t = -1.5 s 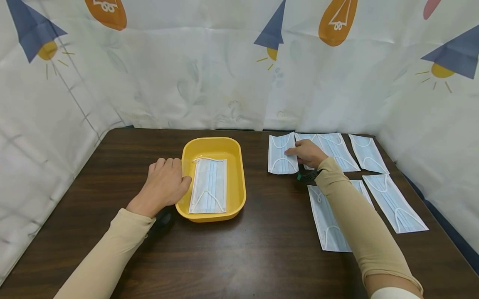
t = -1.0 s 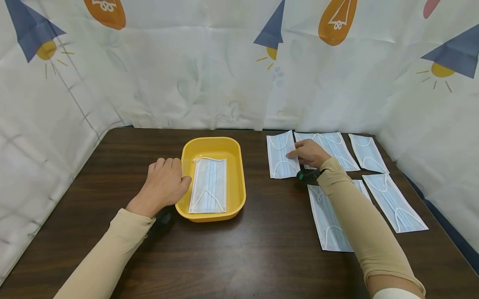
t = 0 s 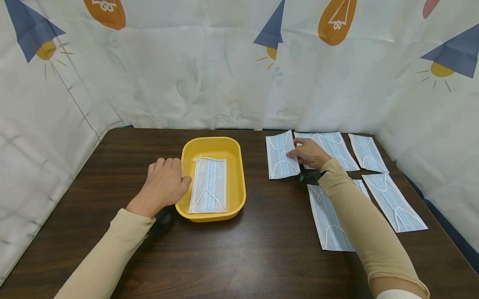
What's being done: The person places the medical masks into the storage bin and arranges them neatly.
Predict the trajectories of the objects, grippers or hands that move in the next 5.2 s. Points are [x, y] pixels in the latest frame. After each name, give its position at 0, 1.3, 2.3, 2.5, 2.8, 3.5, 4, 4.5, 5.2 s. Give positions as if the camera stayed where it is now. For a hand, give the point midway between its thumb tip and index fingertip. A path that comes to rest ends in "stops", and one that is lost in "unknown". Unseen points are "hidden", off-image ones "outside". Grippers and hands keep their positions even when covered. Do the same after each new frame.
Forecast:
light blue medical mask: [282, 155] [277, 152] [268, 147] [264, 149] [257, 152] [241, 164] [228, 166] [217, 168] [209, 170]
right hand: [282, 149] [275, 144] [265, 138] [260, 140] [253, 144] [237, 155] [224, 156] [213, 159] [205, 159]

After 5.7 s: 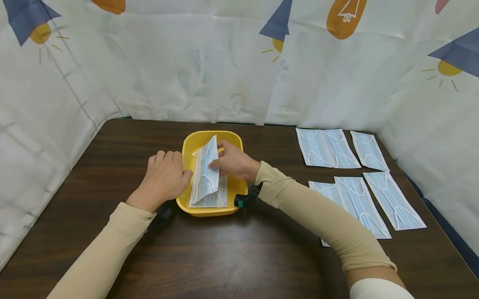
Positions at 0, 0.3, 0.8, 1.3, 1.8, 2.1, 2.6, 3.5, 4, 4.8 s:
light blue medical mask: [207, 169] [205, 170] [206, 172] [207, 176] [211, 177] stops
right hand: [202, 157] [201, 158] [204, 148] [214, 149] [227, 147] [236, 150] [251, 160] [300, 160] [315, 165] [319, 179]

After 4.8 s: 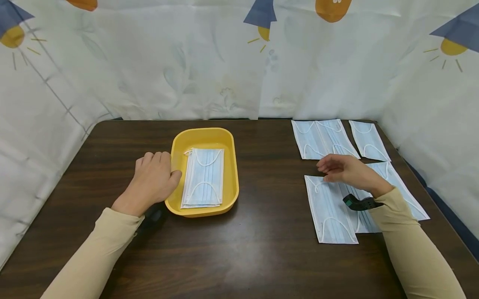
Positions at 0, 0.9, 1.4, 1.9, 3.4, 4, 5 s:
right hand: [315, 174] [314, 178] [312, 179] [311, 179] [314, 179] [314, 180] [314, 186]

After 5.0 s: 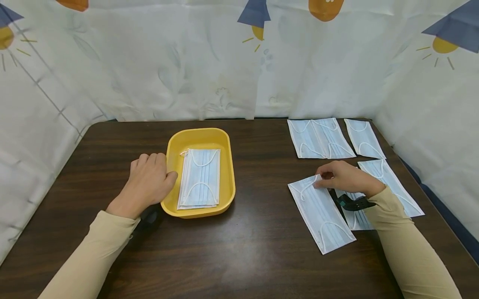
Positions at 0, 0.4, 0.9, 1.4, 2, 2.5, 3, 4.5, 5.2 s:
light blue medical mask: [321, 213] [319, 200] [316, 199] [316, 197] [314, 195] [312, 194] [309, 188] [303, 175] [299, 173]
right hand: [311, 185] [311, 175] [306, 183] [304, 185] [303, 182] [304, 186] [303, 177] [301, 164] [297, 162]

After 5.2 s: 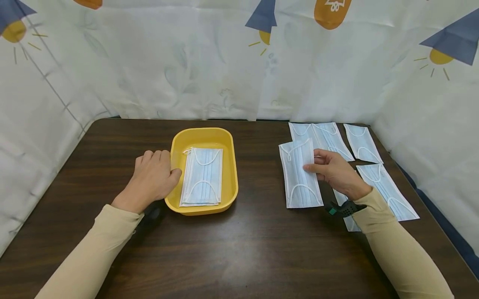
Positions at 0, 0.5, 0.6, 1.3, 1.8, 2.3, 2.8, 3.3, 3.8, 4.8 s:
light blue medical mask: [300, 174] [290, 165] [287, 163] [267, 155] [253, 153] [241, 149] [223, 152] [207, 158] [197, 163] [196, 168]
right hand: [299, 164] [287, 155] [284, 152] [263, 142] [249, 138] [235, 134] [216, 137] [199, 143] [189, 148] [193, 158]

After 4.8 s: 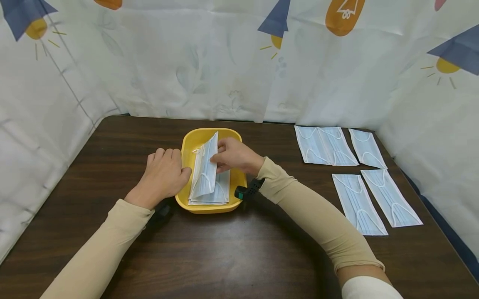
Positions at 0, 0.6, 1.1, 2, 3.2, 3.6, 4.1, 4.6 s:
light blue medical mask: [205, 167] [206, 170] [207, 171] [208, 173] [226, 169] [222, 172] [221, 167] [216, 173]
right hand: [202, 158] [205, 162] [205, 156] [213, 162] [234, 157] [228, 156] [226, 155] [218, 158]

